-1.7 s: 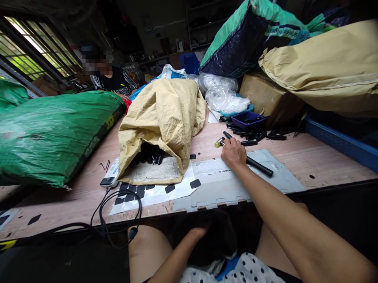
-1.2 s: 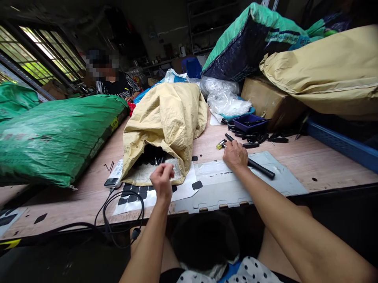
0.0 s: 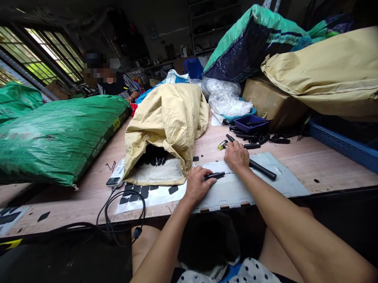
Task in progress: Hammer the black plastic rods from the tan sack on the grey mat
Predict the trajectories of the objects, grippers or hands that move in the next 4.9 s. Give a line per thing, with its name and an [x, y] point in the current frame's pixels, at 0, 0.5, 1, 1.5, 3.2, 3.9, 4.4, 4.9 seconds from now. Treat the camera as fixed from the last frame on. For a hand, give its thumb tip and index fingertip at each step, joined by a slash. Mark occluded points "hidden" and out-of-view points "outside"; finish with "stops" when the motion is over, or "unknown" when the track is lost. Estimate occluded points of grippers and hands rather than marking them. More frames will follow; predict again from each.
small yellow-faced mallet with black handle: [223, 145] [222, 143] [212, 173] [221, 153] [221, 145] stops
right hand: [227, 149]/[227, 146] [226, 149]/[223, 145] [221, 176]/[214, 172] [227, 158]/[223, 153] [226, 149]/[227, 148] stops

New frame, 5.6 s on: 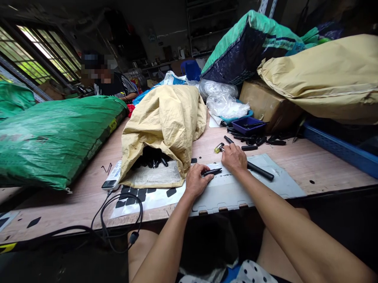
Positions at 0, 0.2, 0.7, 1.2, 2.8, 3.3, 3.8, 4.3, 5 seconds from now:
small yellow-faced mallet with black handle: [220, 148] [221, 146] [211, 164] [217, 165] [221, 150] stops
black plastic rod: [211, 171] [212, 172] [210, 172] [212, 173] [214, 250] hidden hidden hidden hidden
black plastic rod: hidden hidden hidden hidden hidden hidden hidden [158, 163] [212, 172]
left hand: [212, 175]/[210, 171] [212, 176]/[210, 172] [211, 177]/[209, 172] [212, 177]/[210, 172] [222, 263]/[219, 255] [221, 243]/[221, 241] [165, 161]/[165, 167] [162, 167]/[158, 171] [209, 176]/[209, 172]
right hand: [224, 152]/[224, 149] [226, 150]/[224, 146] [217, 171]/[210, 167] [224, 168]/[219, 165] [226, 154]/[225, 151] stops

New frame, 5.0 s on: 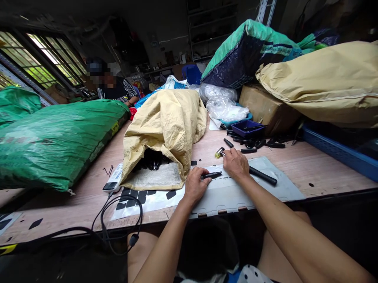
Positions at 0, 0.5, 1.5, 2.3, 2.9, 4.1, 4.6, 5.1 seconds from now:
small yellow-faced mallet with black handle: [220, 153] [221, 148] [219, 162] [218, 153] stops
left hand: [209, 179]/[209, 174] [210, 178]/[209, 174] [211, 178]/[210, 174] [210, 179]/[209, 174] [210, 179]/[209, 174] [220, 237]/[211, 243] [214, 260]/[215, 256] unknown
right hand: [225, 157]/[225, 154] [226, 154]/[223, 149] [225, 168]/[220, 163] [223, 158]/[222, 154] [225, 159]/[223, 156] stops

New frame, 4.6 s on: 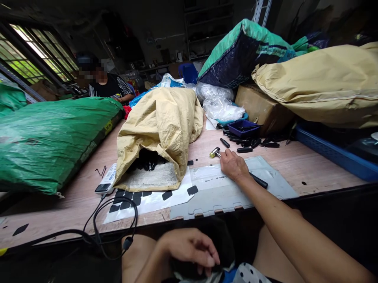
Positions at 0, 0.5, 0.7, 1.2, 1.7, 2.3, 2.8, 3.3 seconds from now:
small yellow-faced mallet with black handle: [215, 153] [216, 151] [215, 152] [216, 152] [216, 152] [207, 172] [211, 175] [217, 154]
right hand: [222, 158]/[222, 157] [222, 158]/[222, 156] [222, 158]/[222, 156] [222, 158]/[223, 156] [222, 158]/[221, 154] [218, 179]/[209, 171] [223, 181]/[215, 173] [223, 158]/[221, 154]

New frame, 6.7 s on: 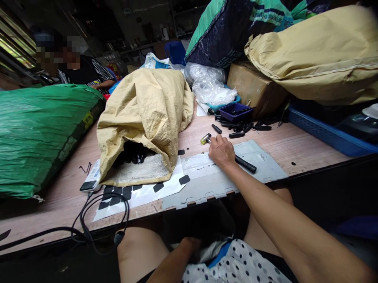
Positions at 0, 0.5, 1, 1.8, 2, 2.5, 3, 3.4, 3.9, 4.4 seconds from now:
black plastic rod: hidden hidden hidden hidden hidden hidden [142, 153] [188, 170] [196, 163] [197, 163]
open white woven sack: hidden [198, 232] [196, 239] [188, 246] stops

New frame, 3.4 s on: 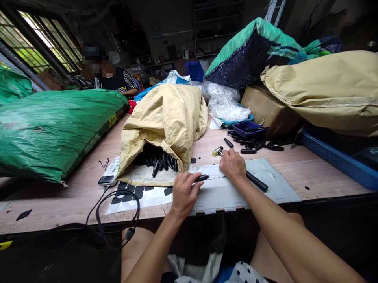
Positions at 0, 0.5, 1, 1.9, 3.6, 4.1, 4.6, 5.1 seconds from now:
small yellow-faced mallet with black handle: [218, 151] [218, 151] [220, 149] [218, 165] [222, 149] stops
black plastic rod: [200, 178] [207, 173] [208, 174] [208, 174] hidden hidden hidden hidden
black plastic rod: hidden hidden hidden hidden hidden [148, 168] [183, 173] [208, 171]
left hand: [199, 180]/[200, 174] [211, 177]/[208, 172] [210, 177]/[208, 173] [210, 177]/[208, 173] [222, 234]/[220, 233] [154, 167]/[152, 167] [184, 175]/[181, 172] [211, 175]/[208, 171]
right hand: [223, 157]/[224, 155] [224, 157]/[224, 155] [226, 157]/[222, 152] [227, 170]/[220, 163] [228, 154]/[227, 151] stops

